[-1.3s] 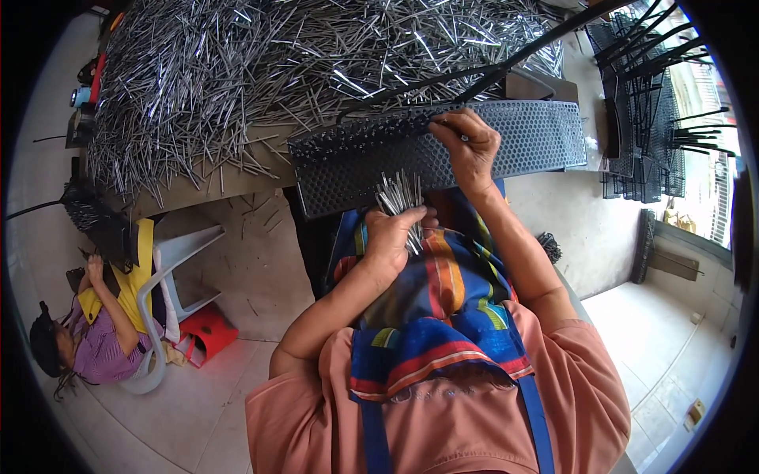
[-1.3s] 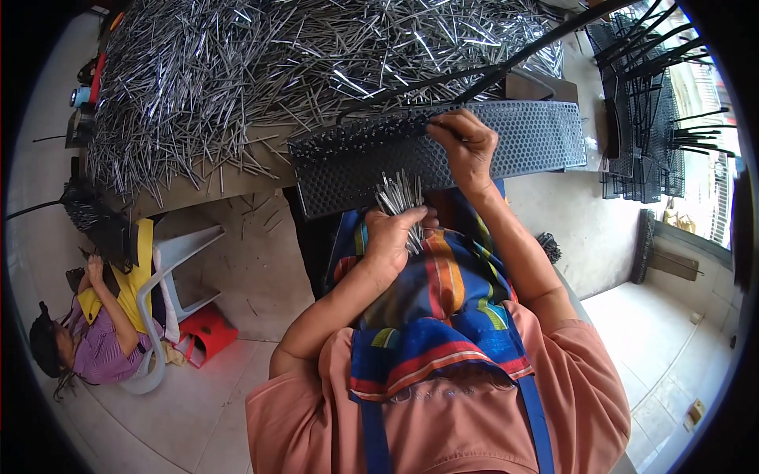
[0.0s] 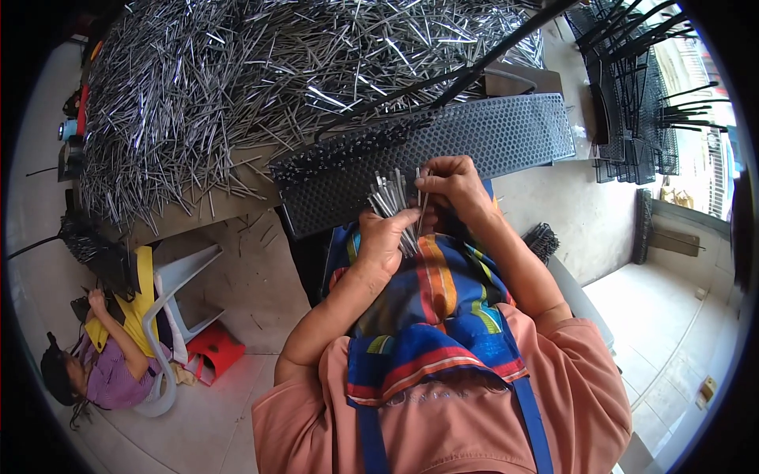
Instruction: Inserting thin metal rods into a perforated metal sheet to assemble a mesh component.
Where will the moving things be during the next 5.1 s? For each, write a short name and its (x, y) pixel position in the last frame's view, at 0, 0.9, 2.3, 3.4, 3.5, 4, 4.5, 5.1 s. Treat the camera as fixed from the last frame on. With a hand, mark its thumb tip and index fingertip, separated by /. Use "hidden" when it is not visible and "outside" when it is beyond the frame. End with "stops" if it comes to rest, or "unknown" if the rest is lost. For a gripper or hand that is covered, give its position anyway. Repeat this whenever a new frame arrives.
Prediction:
small pinch of thin metal rods: (422, 201) (426, 187) hidden hidden hidden hidden hidden hidden
small pinch of thin metal rods: hidden hidden hidden hidden hidden (426, 209) (428, 136) hidden
right hand: (420, 180)/(423, 183) (428, 158)/(433, 165) (425, 131)/(427, 123) (417, 132)/(415, 121) (415, 132)/(414, 120) (421, 189)/(424, 190) (436, 138)/(437, 130) (424, 140)/(425, 130)

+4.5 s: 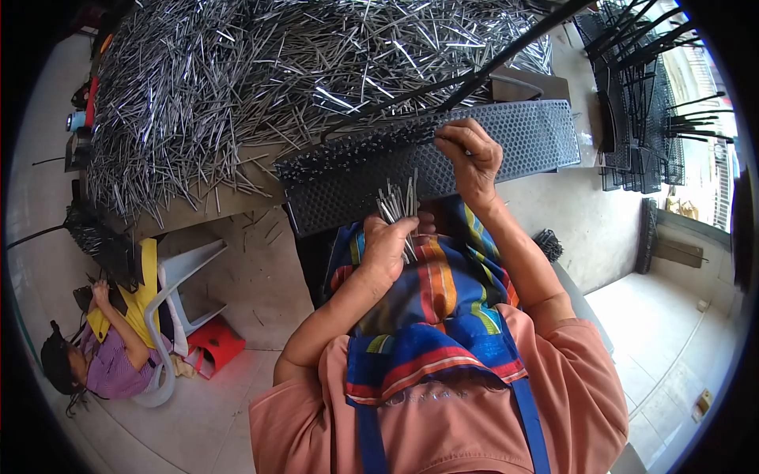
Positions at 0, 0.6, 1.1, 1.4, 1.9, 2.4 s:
bundle of thin metal rods: (400, 213) (396, 219) (388, 221) (384, 224) (373, 229) (376, 233)
small pinch of thin metal rods: hidden hidden (409, 201) (402, 207) (397, 220) (396, 177)
left hand: (417, 219)/(420, 206) (414, 220)/(417, 212) (412, 221)/(414, 210) (406, 220)/(408, 212) (393, 226)/(396, 216) (390, 233)/(391, 225)
right hand: (440, 142)/(441, 134) (428, 143)/(429, 133) (416, 182)/(421, 184) (398, 197)/(406, 202) (392, 197)/(397, 198) (412, 165)/(411, 165)

